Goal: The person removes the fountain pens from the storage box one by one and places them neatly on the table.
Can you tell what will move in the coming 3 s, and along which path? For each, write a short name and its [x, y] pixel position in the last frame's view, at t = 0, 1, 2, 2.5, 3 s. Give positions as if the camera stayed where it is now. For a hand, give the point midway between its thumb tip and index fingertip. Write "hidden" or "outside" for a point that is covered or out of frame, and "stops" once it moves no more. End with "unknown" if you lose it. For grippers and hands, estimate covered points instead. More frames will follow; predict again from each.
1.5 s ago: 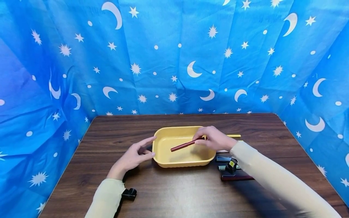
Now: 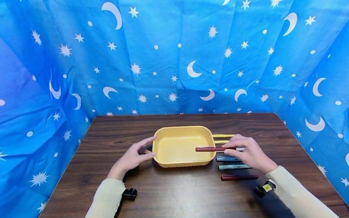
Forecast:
dark red fountain pen: [218, 149] [241, 174] [242, 187] stops
right hand: [215, 149] [239, 171] [241, 185] stops

